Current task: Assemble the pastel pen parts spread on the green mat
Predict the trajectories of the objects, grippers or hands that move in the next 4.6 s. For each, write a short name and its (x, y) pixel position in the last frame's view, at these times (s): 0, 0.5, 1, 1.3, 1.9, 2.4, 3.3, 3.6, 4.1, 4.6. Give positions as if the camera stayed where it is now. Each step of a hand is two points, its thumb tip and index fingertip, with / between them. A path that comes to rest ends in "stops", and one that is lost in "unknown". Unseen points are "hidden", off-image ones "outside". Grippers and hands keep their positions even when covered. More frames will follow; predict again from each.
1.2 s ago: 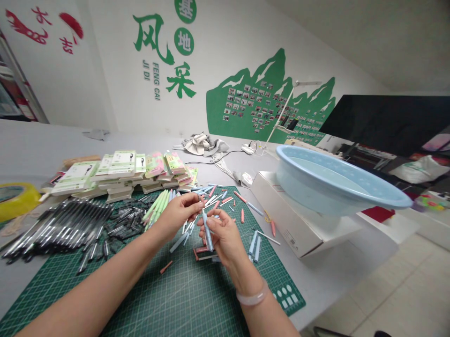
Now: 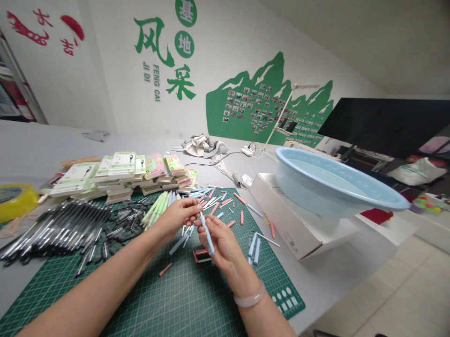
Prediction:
light blue pen barrel: (207, 234) (206, 234) (204, 227) (209, 228) (211, 226) (213, 230) (206, 238) (208, 235) (212, 231) (202, 210)
white pen refill: hidden hidden hidden hidden hidden hidden hidden hidden (202, 205) (185, 194)
left hand: (204, 207)/(201, 213) (206, 207)/(199, 213) (203, 217)/(207, 222) (195, 225)/(211, 225) (198, 228)/(213, 227) (208, 228)/(226, 226) (206, 207)/(205, 214) (206, 205)/(205, 213) (211, 212)/(207, 209) (192, 197)/(189, 194)
right hand: (206, 220)/(204, 218) (207, 219)/(202, 222) (205, 234)/(206, 224) (207, 235)/(212, 225) (207, 234)/(215, 224) (211, 229)/(216, 223) (207, 222)/(199, 222) (209, 219)/(204, 219) (213, 215)/(209, 218) (215, 216)/(207, 224)

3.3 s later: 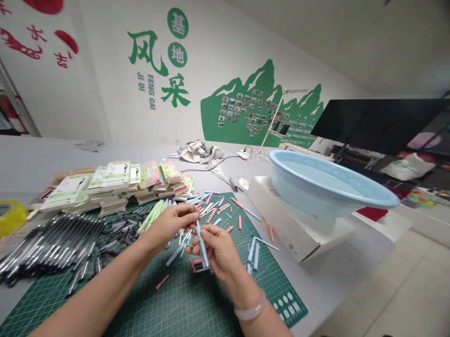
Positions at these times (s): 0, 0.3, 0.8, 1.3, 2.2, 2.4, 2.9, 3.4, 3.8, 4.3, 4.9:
light blue pen barrel: (202, 246) (205, 243) (208, 239) (198, 218) (197, 217) (198, 216) (203, 221) (209, 224) (214, 223) (222, 220) (214, 226)
white pen refill: hidden hidden (197, 212) (180, 202) (181, 200) (181, 202) (182, 230) (187, 243) stops
left hand: (201, 215)/(200, 222) (201, 212)/(201, 220) (206, 220)/(203, 217) (187, 205)/(184, 202) (188, 204)/(185, 201) (188, 206)/(186, 203) (191, 210)/(194, 213) (201, 225)/(202, 229) (203, 225)/(205, 229) (204, 227)/(202, 230) (204, 228)/(207, 228)
right hand: (202, 230)/(195, 231) (205, 227)/(200, 227) (209, 222)/(205, 225) (211, 223)/(203, 232) (211, 223)/(204, 216) (211, 224)/(205, 216) (218, 219)/(212, 216) (221, 217)/(218, 215) (226, 216)/(224, 216) (234, 213)/(231, 215) (208, 224)/(211, 226)

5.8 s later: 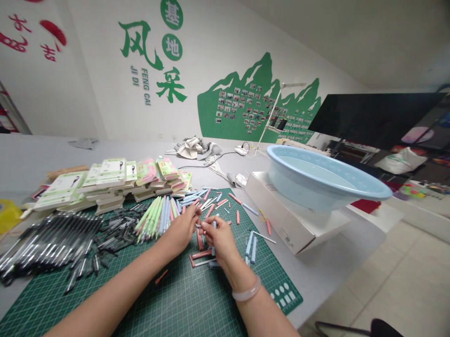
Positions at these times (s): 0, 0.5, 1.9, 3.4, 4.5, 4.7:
light blue pen barrel: (219, 224) (232, 237) (235, 233) (220, 225) (213, 215) (211, 208)
left hand: (197, 217)/(201, 217) (196, 227)/(198, 228) (225, 193)/(224, 191) (212, 231)/(214, 228) (208, 216)/(214, 207) (210, 201)/(211, 195)
right hand: (203, 222)/(206, 225) (226, 212)/(229, 213) (233, 207)/(234, 209) (226, 210)/(227, 212) (215, 214)/(210, 211) (215, 214)/(209, 211)

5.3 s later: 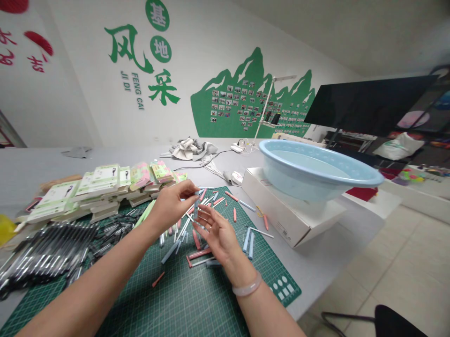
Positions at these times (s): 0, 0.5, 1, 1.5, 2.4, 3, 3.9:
light blue pen barrel: (196, 208) (203, 216) (202, 217) (199, 220) (200, 215) (205, 218) (218, 220)
left hand: (201, 200)/(201, 195) (204, 205)/(208, 196) (199, 201)/(206, 183) (199, 205)/(203, 200) (189, 213)/(192, 211) (192, 220)/(193, 216) (186, 224)/(194, 223)
right hand: (212, 210)/(204, 208) (204, 217)/(201, 210) (202, 218)/(199, 213) (202, 219)/(197, 220) (213, 211)/(202, 210) (214, 211)/(205, 214) (221, 217)/(218, 210)

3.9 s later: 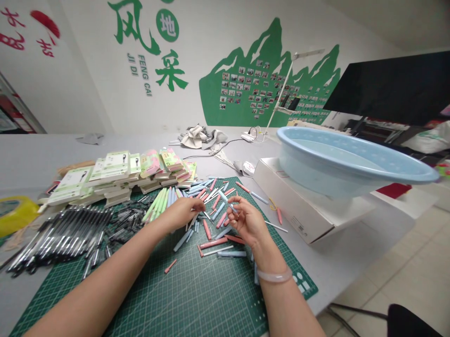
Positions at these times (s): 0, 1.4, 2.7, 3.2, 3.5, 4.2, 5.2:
light blue pen barrel: (231, 212) (223, 215) (218, 213) hidden hidden hidden hidden
white pen refill: hidden (201, 210) (208, 209) (193, 216) (192, 214) (209, 219) (208, 218)
left hand: (196, 213)/(205, 213) (192, 215)/(198, 215) (208, 208)/(209, 208) (196, 209)/(196, 208) (194, 208)/(200, 209) (202, 215)/(207, 218) (205, 214)/(207, 216)
right hand: (234, 208)/(231, 201) (226, 212)/(221, 205) (216, 208)/(216, 210) (218, 212)/(215, 208) (228, 205)/(224, 203) (224, 225)/(218, 223) (224, 221)/(222, 220)

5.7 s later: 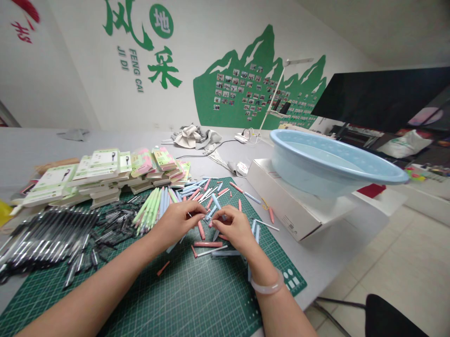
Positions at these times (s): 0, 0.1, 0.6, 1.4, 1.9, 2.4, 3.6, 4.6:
white pen refill: (205, 220) (205, 220) (208, 219) (211, 214) (201, 215) (200, 211) (198, 209) (202, 199)
left hand: (204, 216)/(207, 217) (205, 216)/(208, 219) (208, 219)/(207, 218) (206, 210)/(205, 208) (203, 207)/(202, 205) (197, 203)/(196, 202) (194, 201)/(193, 200) (200, 202)/(198, 201)
right hand: (216, 221)/(213, 221) (216, 221)/(214, 220) (214, 221)/(213, 221) (222, 209)/(213, 213) (219, 217)/(219, 218) (217, 223)/(214, 221) (219, 197)/(215, 199) (216, 197)/(218, 194)

